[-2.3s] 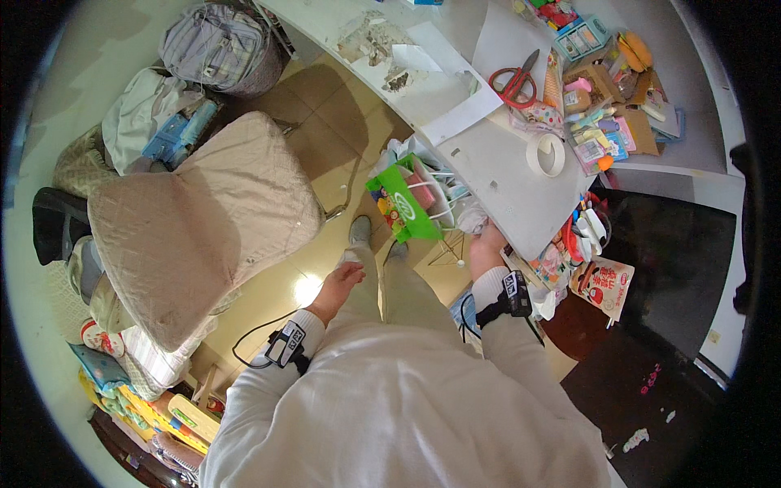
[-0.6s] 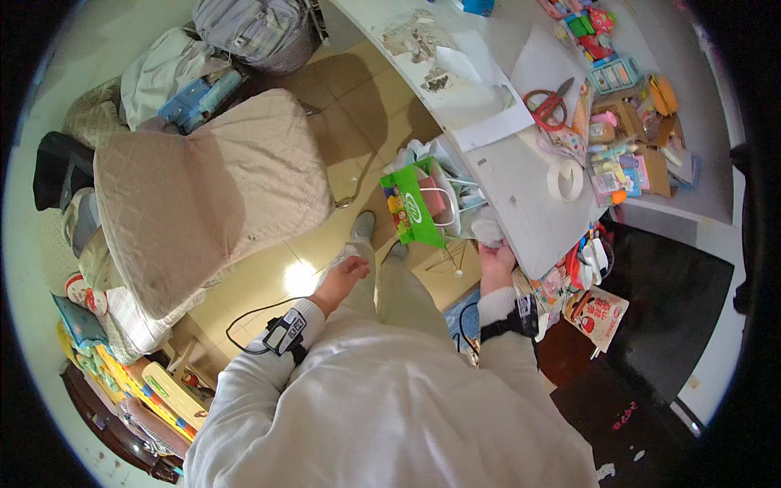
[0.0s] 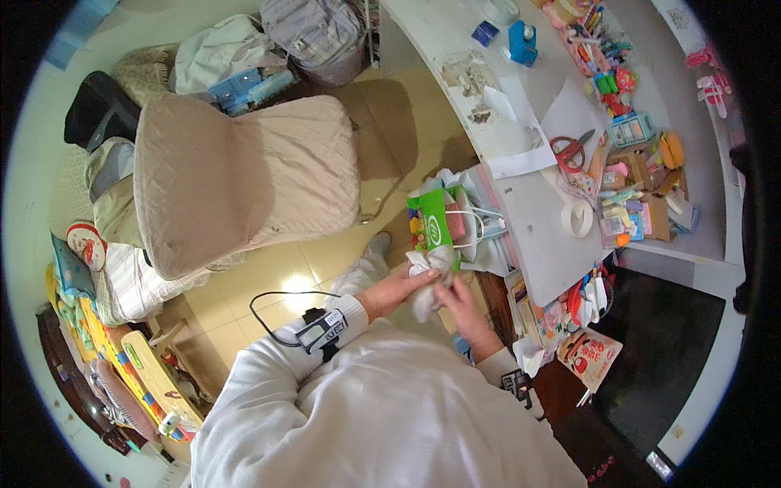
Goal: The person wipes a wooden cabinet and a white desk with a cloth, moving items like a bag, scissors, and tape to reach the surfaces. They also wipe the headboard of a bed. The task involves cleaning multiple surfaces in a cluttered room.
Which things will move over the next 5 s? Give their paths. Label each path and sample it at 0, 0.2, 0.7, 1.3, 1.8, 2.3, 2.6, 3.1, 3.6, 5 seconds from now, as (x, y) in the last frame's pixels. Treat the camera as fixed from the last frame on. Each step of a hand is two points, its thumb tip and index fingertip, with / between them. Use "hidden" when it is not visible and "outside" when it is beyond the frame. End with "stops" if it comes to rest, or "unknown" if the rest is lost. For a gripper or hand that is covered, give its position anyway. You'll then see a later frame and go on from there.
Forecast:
white cloth: (430, 278) (430, 283) (453, 289) (433, 336) (403, 373) (382, 446) outside outside outside outside
left hand: (430, 270)/(432, 264) (429, 264)/(436, 267) (424, 257)/(447, 257) (430, 316)/(439, 312) (413, 337)/(423, 344) (395, 440)/(402, 438) (401, 479)/(398, 475) outside outside outside
right hand: (441, 284)/(439, 271) (440, 284)/(441, 280) (497, 292)/(490, 274) (444, 362)/(455, 348) (421, 409)/(434, 397) (382, 468)/(393, 452) outside outside outside outside

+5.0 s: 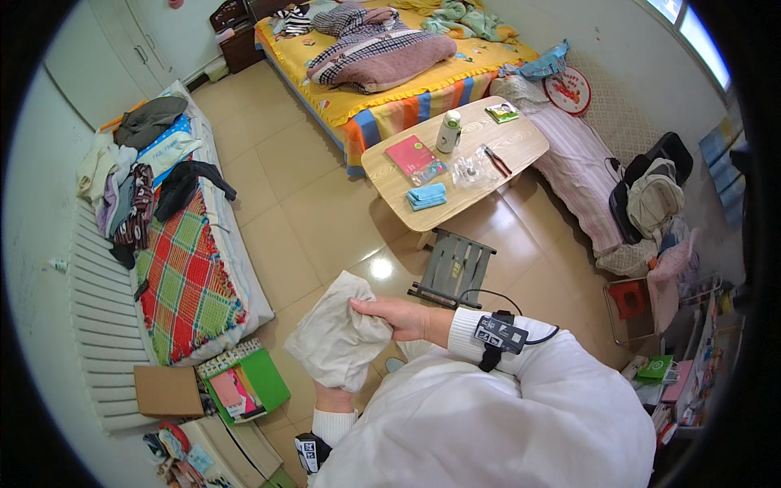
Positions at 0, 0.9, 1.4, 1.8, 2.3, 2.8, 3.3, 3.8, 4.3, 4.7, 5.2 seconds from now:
white cloth: (338, 333) (229, 154) (218, 113) (222, 69) (224, 56) (223, 40) (219, 30) (224, 25) (236, 17) (248, 14) (274, 9)
left hand: (311, 337)/(328, 313) (202, 173)/(211, 169) (210, 115)/(221, 117) (193, 82)/(205, 75) (208, 59)/(219, 56) (220, 42)/(222, 44) (211, 36)/(217, 35) (219, 25)/(224, 24) (232, 17)/(234, 18) (236, 13)/(237, 15) (248, 5)/(248, 2)
right hand: (351, 296)/(335, 304) (253, 120)/(238, 130) (220, 102)/(221, 97) (251, 49)/(243, 53) (231, 49)/(236, 48) (222, 35)/(226, 33) (218, 26)/(221, 25) (230, 19)/(232, 23) (236, 13)/(236, 17) (249, 12)/(250, 14) (275, 7)/(277, 9)

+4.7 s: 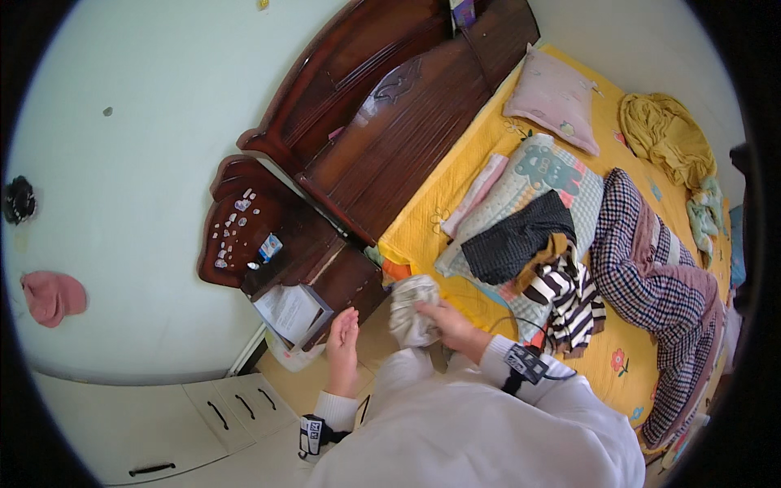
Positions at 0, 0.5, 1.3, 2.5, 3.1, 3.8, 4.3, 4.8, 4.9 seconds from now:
white cloth: (414, 310) (491, 253) (429, 101) (397, 75) (388, 83) stops
small pink strip: hidden (335, 133) (335, 133) (335, 133) hidden hidden hidden (319, 158) (303, 169)
left hand: (353, 320)/(350, 308) (314, 194)/(304, 176) (321, 195)/(310, 177) (307, 183)/(304, 176) (330, 157)/(328, 154) (331, 156)/(330, 153) (340, 147)/(342, 142) (314, 160)/(313, 160) (294, 176)/(295, 176)
right hand: (417, 302)/(410, 296) (498, 247)/(494, 243) (427, 98)/(434, 91) (408, 85)/(397, 75) (398, 96)/(385, 82) stops

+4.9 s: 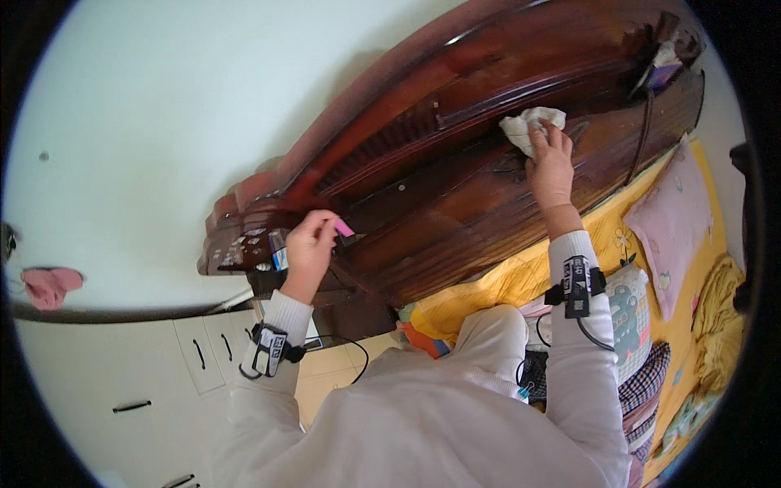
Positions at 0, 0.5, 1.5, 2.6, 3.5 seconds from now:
small pink strip: (343, 227) (280, 254) hidden hidden hidden
left hand: (331, 220)/(332, 218) (281, 261)/(281, 257) (366, 220)/(370, 215) stops

